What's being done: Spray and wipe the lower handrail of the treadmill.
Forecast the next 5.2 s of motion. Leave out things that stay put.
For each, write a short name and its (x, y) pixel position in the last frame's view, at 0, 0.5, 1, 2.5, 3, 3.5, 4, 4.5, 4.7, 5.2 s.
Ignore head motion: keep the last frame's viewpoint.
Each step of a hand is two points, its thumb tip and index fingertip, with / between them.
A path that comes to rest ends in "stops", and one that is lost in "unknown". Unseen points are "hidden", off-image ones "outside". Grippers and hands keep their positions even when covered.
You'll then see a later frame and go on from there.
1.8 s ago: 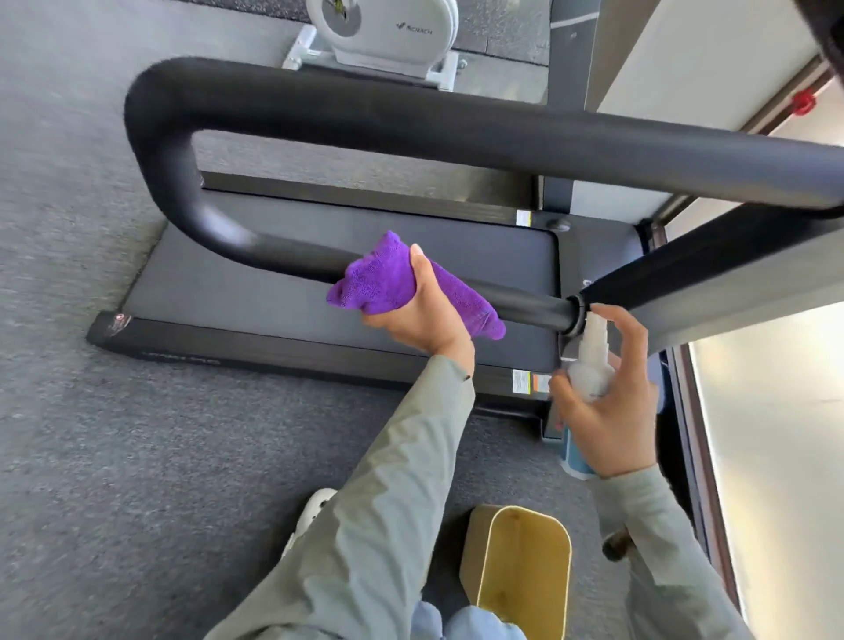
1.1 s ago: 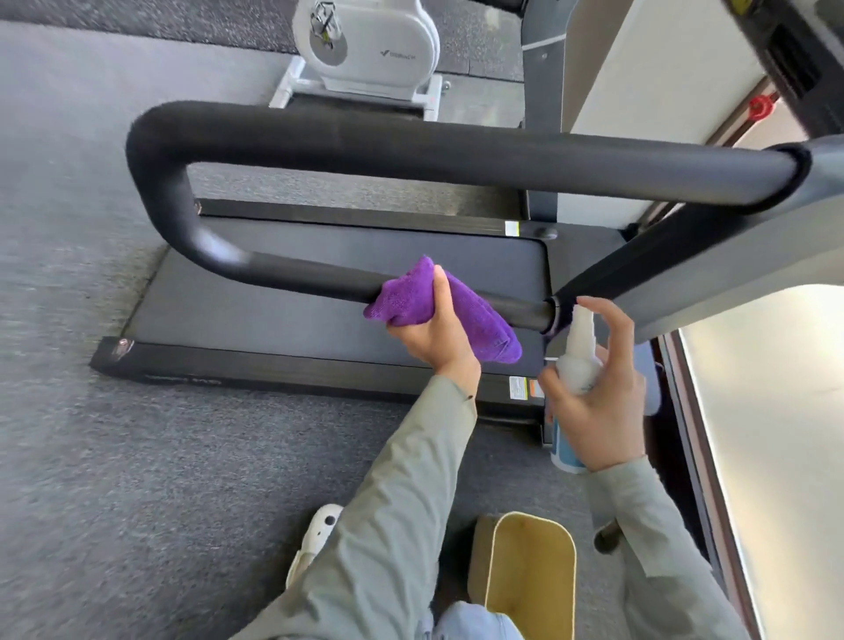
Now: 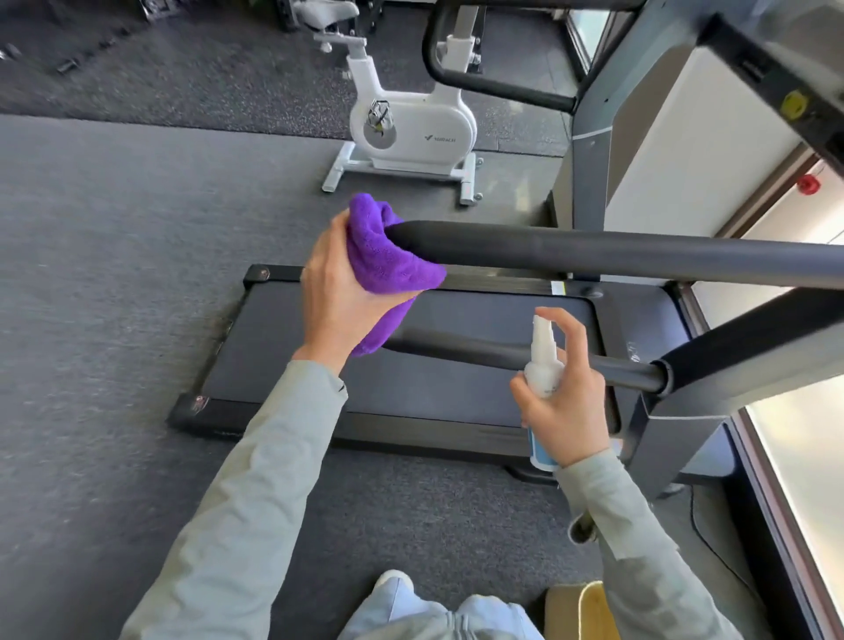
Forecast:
purple towel: (382, 268) (404, 263) (522, 250) (761, 267) (527, 248) (597, 259) (420, 247) stops
white spray bottle with blue label: (545, 391) (546, 393) (690, 407) outside (739, 427) (728, 409) (700, 357) (613, 337) (614, 339) (754, 365)
left hand: (426, 273)/(377, 214) (453, 236)/(415, 195) (655, 218)/(588, 212) outside (628, 244)/(573, 206) (704, 267)/(659, 209) (441, 200)/(421, 194) (441, 206)/(422, 195) (444, 202)/(422, 193) (479, 209)/(446, 195)
right hand: (524, 377)/(535, 315) (526, 379)/(539, 318) (657, 387)/(703, 324) (843, 433)/outside (706, 403)/(773, 344) (695, 378)/(760, 314) (671, 333)/(730, 253) (585, 318)/(615, 245) (593, 323)/(625, 241) (722, 335)/(796, 274)

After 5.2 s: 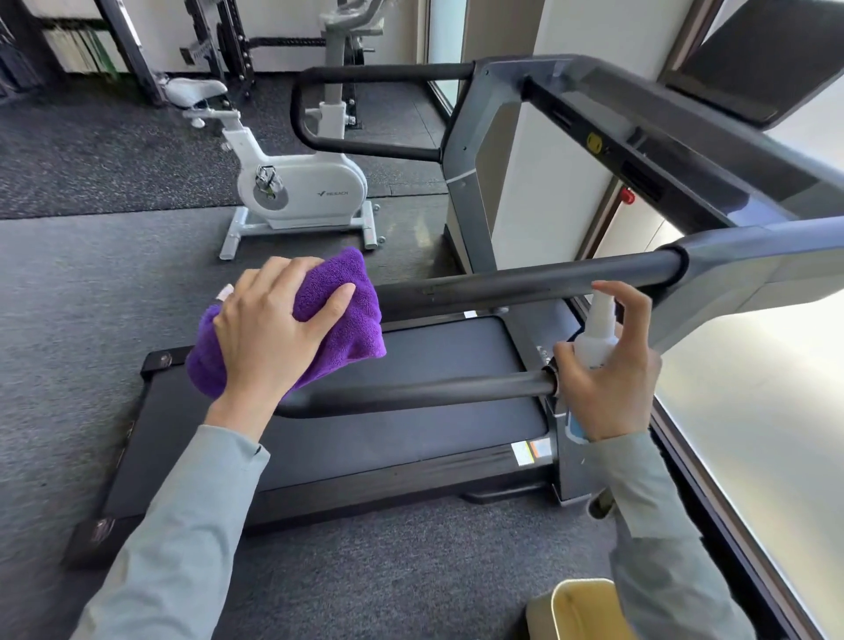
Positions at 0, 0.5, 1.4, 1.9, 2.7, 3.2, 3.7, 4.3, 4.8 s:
purple towel: (298, 321) (303, 321) (305, 321) (303, 321) (295, 328) (415, 300) (437, 301) (437, 303) (531, 293)
white spray bottle with blue label: (592, 364) (587, 358) (494, 439) (512, 440) (554, 379) (597, 368) (653, 361) (684, 354) (728, 360)
left hand: (346, 281)/(319, 269) (346, 283)/(320, 268) (346, 281)/(317, 272) (346, 283)/(317, 274) (332, 298)/(301, 279) (492, 275)/(444, 264) (518, 254)/(473, 264) (526, 273)/(483, 257) (604, 310)/(570, 243)
right hand: (568, 344)/(597, 290) (564, 340)/(595, 276) (482, 437)/(478, 384) (499, 437)/(498, 383) (529, 360)/(555, 303) (567, 348)/(600, 286) (621, 343)/(661, 283) (654, 336)/(698, 276) (695, 339)/(748, 279)

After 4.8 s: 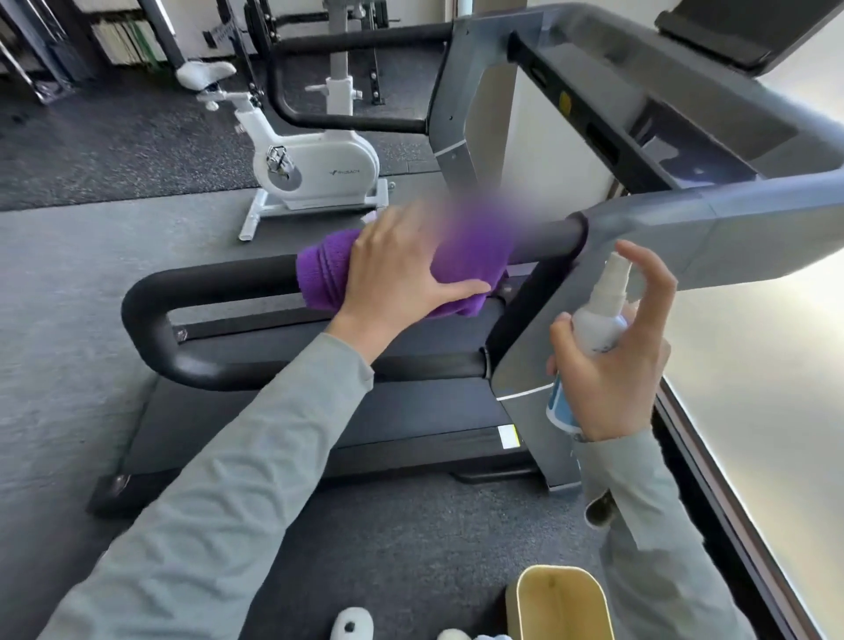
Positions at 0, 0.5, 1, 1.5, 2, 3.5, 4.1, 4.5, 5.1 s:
purple towel: (411, 268) (462, 256) (189, 295) (158, 333) (217, 366) (412, 367) (351, 369) (366, 349) (368, 381)
white spray bottle with blue label: (592, 342) (581, 339) (425, 328) (361, 342) (399, 374) (520, 379) (518, 388) (514, 387) (503, 384)
left hand: (486, 286)/(457, 213) (561, 231)/(509, 218) (272, 301)/(218, 248) (192, 321)/(118, 307) (224, 335)/(182, 375) (405, 335)/(382, 373) (367, 350)/(339, 341) (401, 340)/(366, 304) (405, 371)/(395, 342)
right hand: (567, 318)/(609, 249) (558, 319)/(598, 251) (406, 314)/(419, 245) (348, 326)/(355, 262) (389, 358)/(386, 299) (500, 365)/(516, 308) (498, 374)/(511, 310) (491, 372)/(506, 311) (483, 371)/(496, 314)

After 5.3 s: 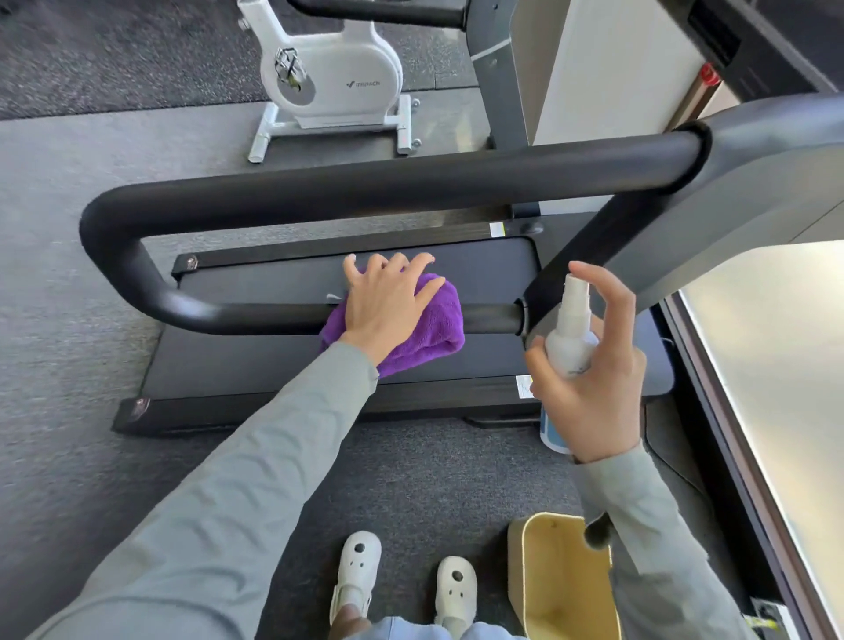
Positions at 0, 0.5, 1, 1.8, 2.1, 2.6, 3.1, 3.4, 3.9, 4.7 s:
purple towel: (402, 323) (435, 325) (369, 325) (327, 325) (329, 327) (429, 323) (256, 328) (413, 323) (336, 327) (232, 362)
white spray bottle with blue label: (567, 362) (581, 369) (560, 361) (530, 366) (526, 393) (540, 400) (477, 374) (532, 402) (504, 390) (432, 394)
left hand: (439, 276)/(428, 261) (494, 328)/(474, 288) (410, 353)/(400, 290) (359, 349)/(358, 291) (401, 353)/(373, 297) (483, 352)/(461, 294) (324, 356)/(299, 301) (477, 353)/(451, 294) (391, 350)/(369, 292) (230, 321)/(170, 331)
right hand: (544, 343)/(572, 273) (557, 349)/(591, 283) (539, 341)/(568, 274) (513, 349)/(535, 282) (506, 374)/(531, 313) (521, 379)/(545, 314) (461, 353)/(477, 290) (513, 376)/(540, 313) (484, 368)/(503, 300) (416, 377)/(407, 312)

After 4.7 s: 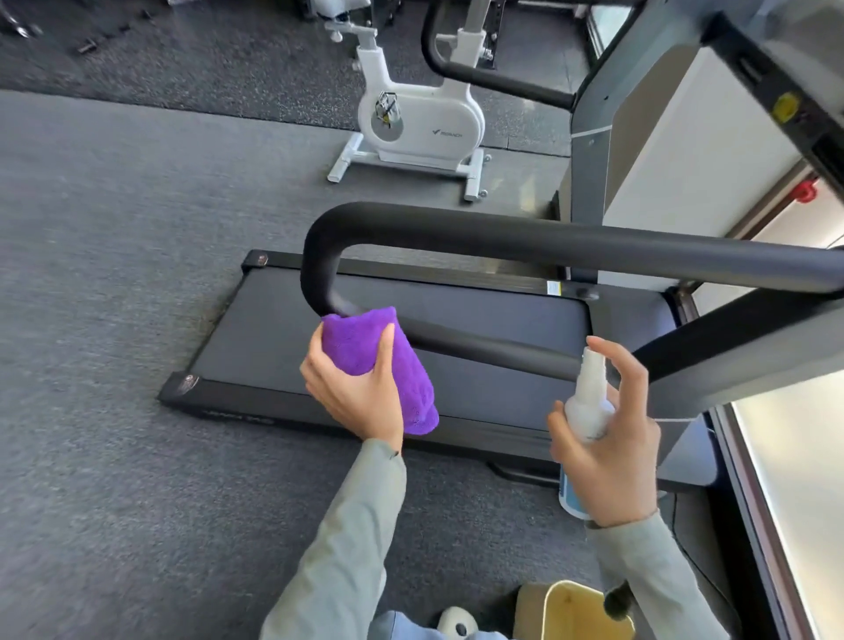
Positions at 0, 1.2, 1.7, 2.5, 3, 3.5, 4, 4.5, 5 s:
purple towel: (377, 362) (572, 376) (551, 372) (339, 322) (333, 258) (340, 234) (443, 232) (618, 255) (625, 255)
white spray bottle with blue label: (585, 429) (715, 481) (666, 434) (499, 379) (495, 374) (544, 370) (655, 371) (819, 429) (796, 405)
left hand: (389, 325)/(329, 322) (563, 332)/(531, 360) (537, 326)/(505, 354) (356, 291)/(308, 274) (379, 263)/(339, 198) (444, 277)/(418, 198) (566, 278)/(523, 198) (783, 279)/(717, 211) (744, 294)/(705, 223)
right hand: (559, 411)/(585, 352) (677, 458)/(724, 406) (636, 413)/(683, 354) (481, 364)/(497, 301) (478, 353)/(502, 288) (520, 344)/(558, 274) (626, 340)/(686, 268) (780, 395)/outside (755, 369)/outside

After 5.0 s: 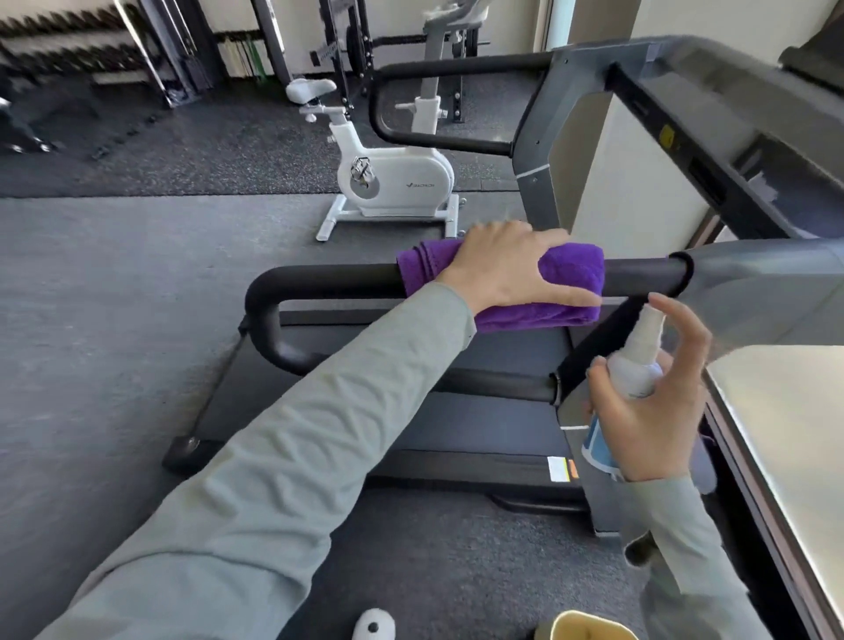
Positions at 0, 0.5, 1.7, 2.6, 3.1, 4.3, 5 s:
purple towel: (504, 282) (317, 289) (400, 281) (324, 288) (471, 279) (277, 284) (275, 358)
white spray bottle with blue label: (626, 389) (490, 353) (541, 406) (540, 378) (616, 403) (463, 378) (435, 409)
left hand: (591, 303)/(565, 249) (394, 260)/(358, 256) (504, 266)/(462, 260) (402, 268)/(371, 254) (583, 247)/(528, 262) (335, 320)/(318, 248) (296, 342)/(246, 319)
right hand: (599, 363)/(644, 304) (468, 337)/(490, 278) (524, 385)/(554, 332) (520, 359)/(547, 305) (592, 380)/(638, 329) (452, 359)/(472, 305) (427, 386)/(439, 336)

